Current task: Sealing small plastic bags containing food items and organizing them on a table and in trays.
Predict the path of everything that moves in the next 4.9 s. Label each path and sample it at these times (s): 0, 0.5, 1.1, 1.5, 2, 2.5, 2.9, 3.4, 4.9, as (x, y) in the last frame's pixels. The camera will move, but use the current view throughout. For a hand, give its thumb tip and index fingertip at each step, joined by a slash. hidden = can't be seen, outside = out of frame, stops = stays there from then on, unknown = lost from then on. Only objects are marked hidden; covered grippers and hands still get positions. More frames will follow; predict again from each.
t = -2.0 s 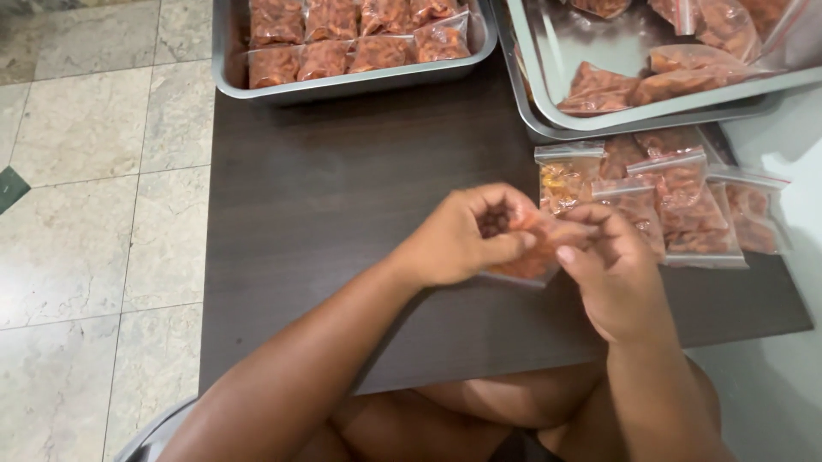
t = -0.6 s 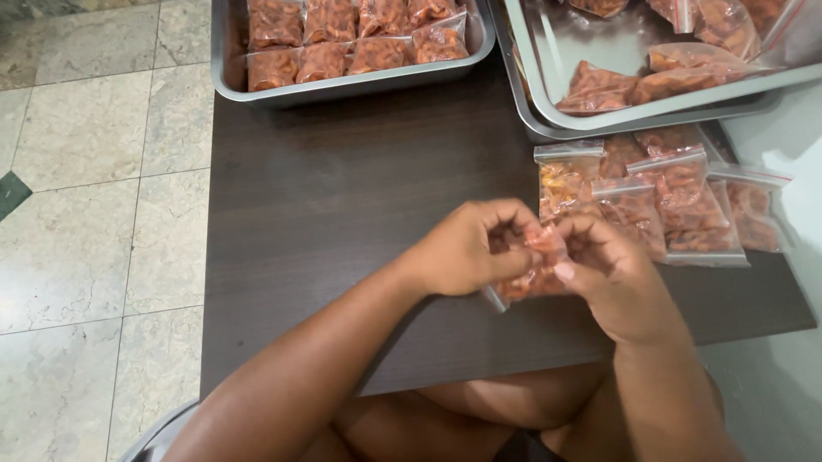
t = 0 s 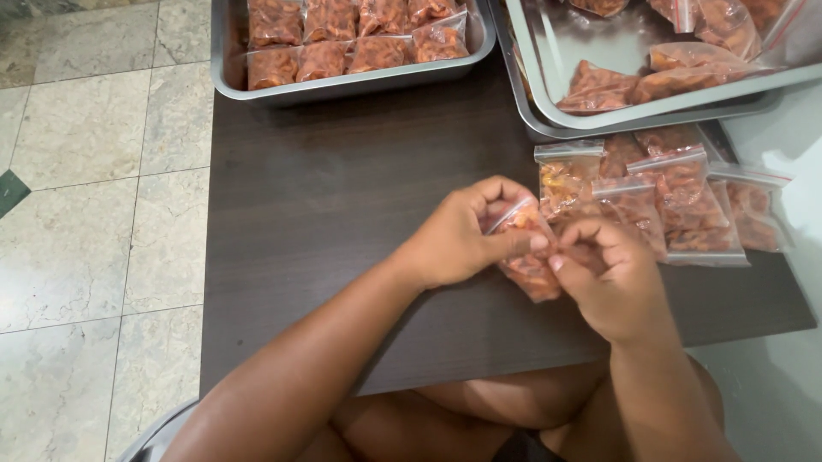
small zip bag of red snacks: (529, 252) (537, 265) (534, 262) (528, 267) (530, 262) (527, 263) (533, 255) (526, 273) (536, 259)
left hand: (533, 250)/(532, 212) (542, 263)/(541, 234) (529, 257)/(538, 233) (533, 255)/(536, 239) (534, 264)/(541, 222) (528, 252)/(538, 223) (529, 254)/(537, 226) (537, 255)/(542, 232) (535, 257)/(543, 233)
right hand: (560, 261)/(562, 239) (555, 266)/(555, 253) (548, 261)/(555, 244) (555, 256)/(562, 244) (542, 263)/(552, 240) (548, 268)/(548, 235) (540, 267)/(551, 237) (553, 250)/(558, 239) (561, 260)/(568, 226)

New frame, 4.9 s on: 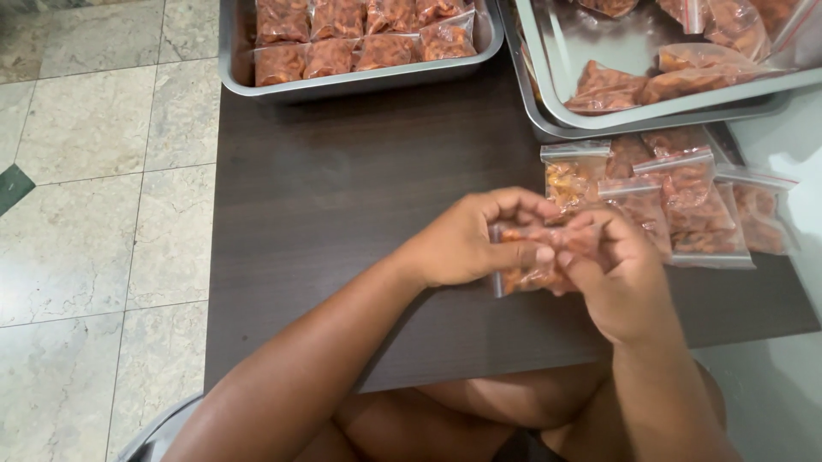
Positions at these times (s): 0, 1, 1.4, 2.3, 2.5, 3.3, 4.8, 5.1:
small zip bag of red snacks: (539, 258) (561, 242) (551, 237) (535, 260) (528, 269) (553, 249) (550, 234) (549, 229)
left hand: (539, 256)/(548, 232) (536, 262)/(542, 239) (530, 263)/(542, 253) (538, 238)/(539, 234) (538, 242)/(544, 236) (539, 228)/(532, 247) (515, 238)/(533, 209) (526, 240)/(537, 187)
right hand: (564, 259)/(573, 225) (566, 257)/(568, 234) (575, 248)/(576, 239) (577, 243)/(574, 230) (565, 248)/(562, 237) (545, 262)/(557, 219) (572, 250)/(585, 199) (576, 249)/(580, 229)

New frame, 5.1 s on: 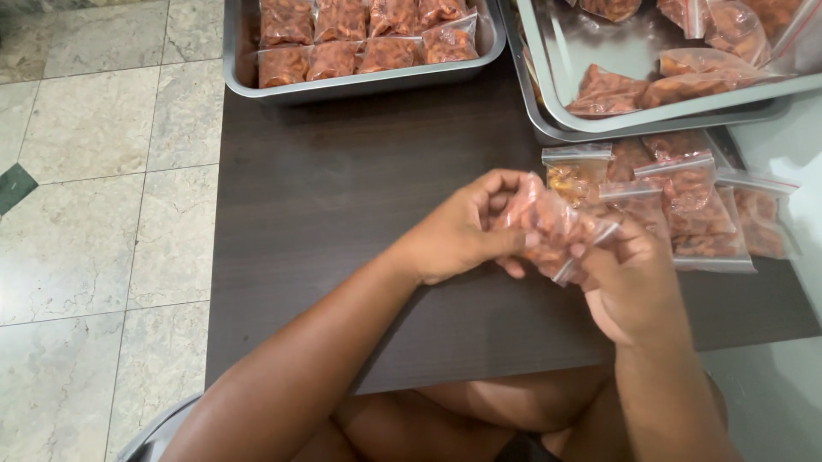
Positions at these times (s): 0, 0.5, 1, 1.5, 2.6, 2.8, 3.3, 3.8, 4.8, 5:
small zip bag of red snacks: (552, 230) (541, 257) (533, 271) (536, 251) (342, 135) (342, 164) stops
small zip bag of yellow-orange snacks: (577, 178) (577, 178) (577, 178) (577, 178) (572, 191) (526, 225) (535, 278) (556, 258) (553, 244) (562, 259)
left hand: (529, 241)/(540, 189) (527, 237)/(530, 230) (529, 257)/(542, 242) (523, 238)/(536, 224) (374, 158)/(364, 152) (425, 171)/(430, 144) (529, 258)/(516, 258) (533, 245)/(527, 250) (531, 228)/(544, 223) (535, 242)/(539, 235)
right hand: (579, 250)/(583, 231) (567, 264)/(560, 229) (566, 258)/(562, 227) (556, 264)/(556, 229) (528, 260)/(551, 217) (525, 271)/(524, 234) (534, 265)/(534, 236) (579, 230)/(576, 228) (529, 261)/(548, 234) (551, 242)/(555, 237)

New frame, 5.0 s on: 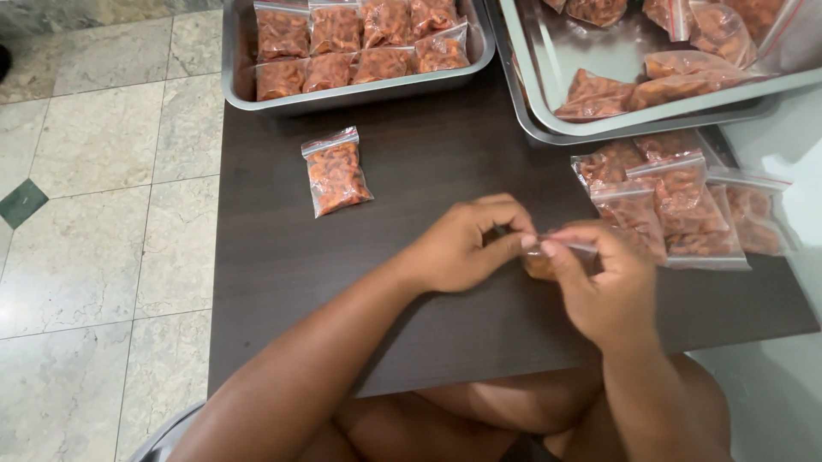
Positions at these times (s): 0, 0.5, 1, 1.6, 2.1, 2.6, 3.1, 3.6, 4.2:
small zip bag of red snacks: (337, 172) (337, 172) (337, 172) (337, 172) (337, 172) (337, 172) (337, 172) (337, 172) (296, 185)
small zip bag of yellow-orange snacks: (550, 261) (543, 223) (566, 258) (527, 281) (529, 289) (520, 272) (524, 229) (488, 197) (358, 160)
left hand: (526, 244)/(531, 237) (509, 215)/(519, 198) (521, 249)/(513, 237) (524, 267)/(522, 259) (526, 252)/(518, 262) (515, 259)/(522, 251) (504, 199)/(494, 168) (490, 209)/(493, 184) (378, 178)/(364, 171)
right hand: (543, 243)/(548, 239) (560, 254)/(574, 216) (588, 243)/(602, 194) (560, 264)/(562, 227) (556, 278)/(552, 245) (553, 267)/(545, 247) (547, 272)/(546, 244) (528, 288)/(521, 248) (523, 299)/(515, 259)

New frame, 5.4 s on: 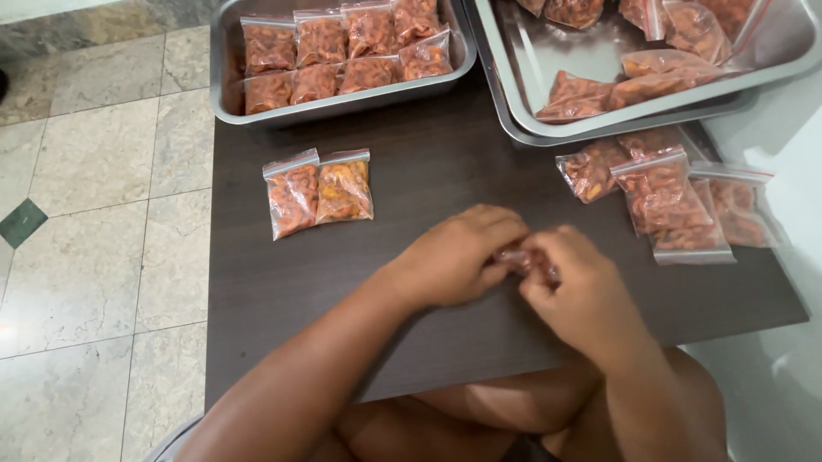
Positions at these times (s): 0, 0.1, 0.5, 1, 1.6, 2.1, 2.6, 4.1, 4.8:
small zip bag of red snacks: (528, 261) (534, 262) (526, 291) (514, 260) (533, 261) (528, 226) (517, 271) (522, 269) (529, 252)
left hand: (503, 272)/(523, 237) (509, 268)/(514, 248) (518, 294)/(516, 273) (515, 247)/(504, 260) (514, 246)/(512, 252) (488, 209)/(494, 187) (509, 274)/(517, 253) (512, 263)/(522, 230) (510, 276)/(521, 252)
right hand: (535, 275)/(532, 258) (539, 268)/(536, 242) (523, 267)/(531, 263) (550, 226)/(552, 231) (550, 239)/(546, 246) (572, 248)/(576, 229) (549, 280)/(540, 244) (551, 266)/(542, 235) (541, 288)/(533, 235)

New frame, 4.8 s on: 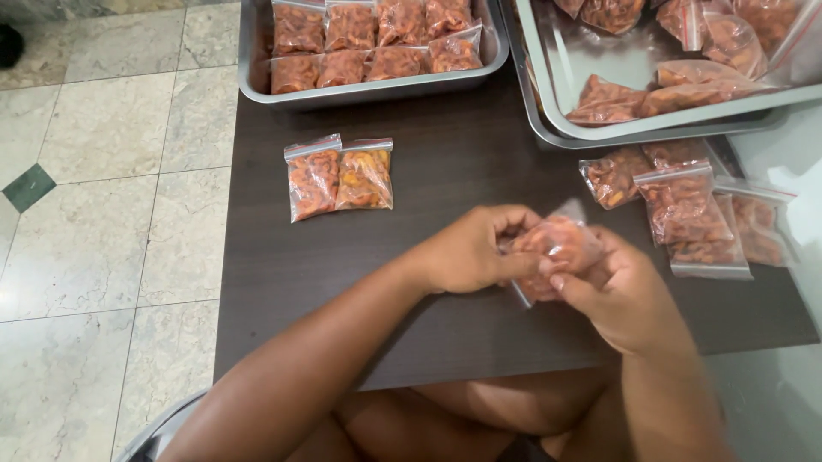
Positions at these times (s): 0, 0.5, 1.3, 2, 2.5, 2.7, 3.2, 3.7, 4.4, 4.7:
small zip bag of red snacks: (313, 178) (313, 178) (313, 178) (313, 178) (313, 178) (313, 178) (313, 178) (313, 178) (313, 178) (284, 175)
small zip bag of yellow-orange snacks: (365, 176) (365, 176) (365, 176) (365, 176) (365, 176) (365, 176) (365, 176) (365, 176) (365, 176) (331, 178)
small zip bag of red snacks: (555, 253) (563, 242) (544, 270) (544, 273) (535, 284) (541, 269) (554, 283) (506, 226) (405, 164) (382, 167)
small zip bag of red snacks: (681, 204) (681, 204) (681, 204) (681, 204) (681, 204) (681, 204) (681, 204) (681, 204) (656, 206) (647, 214)
left hand: (532, 276)/(544, 253) (527, 269)/(543, 218) (536, 257)/(546, 252) (533, 270)/(540, 246) (533, 248)/(532, 250) (529, 235)/(512, 236) (543, 241)/(549, 212) (501, 207)/(498, 197) (451, 210)/(444, 189) (426, 201)/(412, 184)
right hand: (561, 290)/(554, 236) (575, 276)/(583, 241) (566, 280)/(560, 264) (577, 266)/(576, 248) (568, 259)/(565, 255) (575, 245)/(582, 242) (555, 245)/(559, 239) (603, 231)/(603, 220) (632, 249)/(653, 217) (633, 255)/(653, 236)

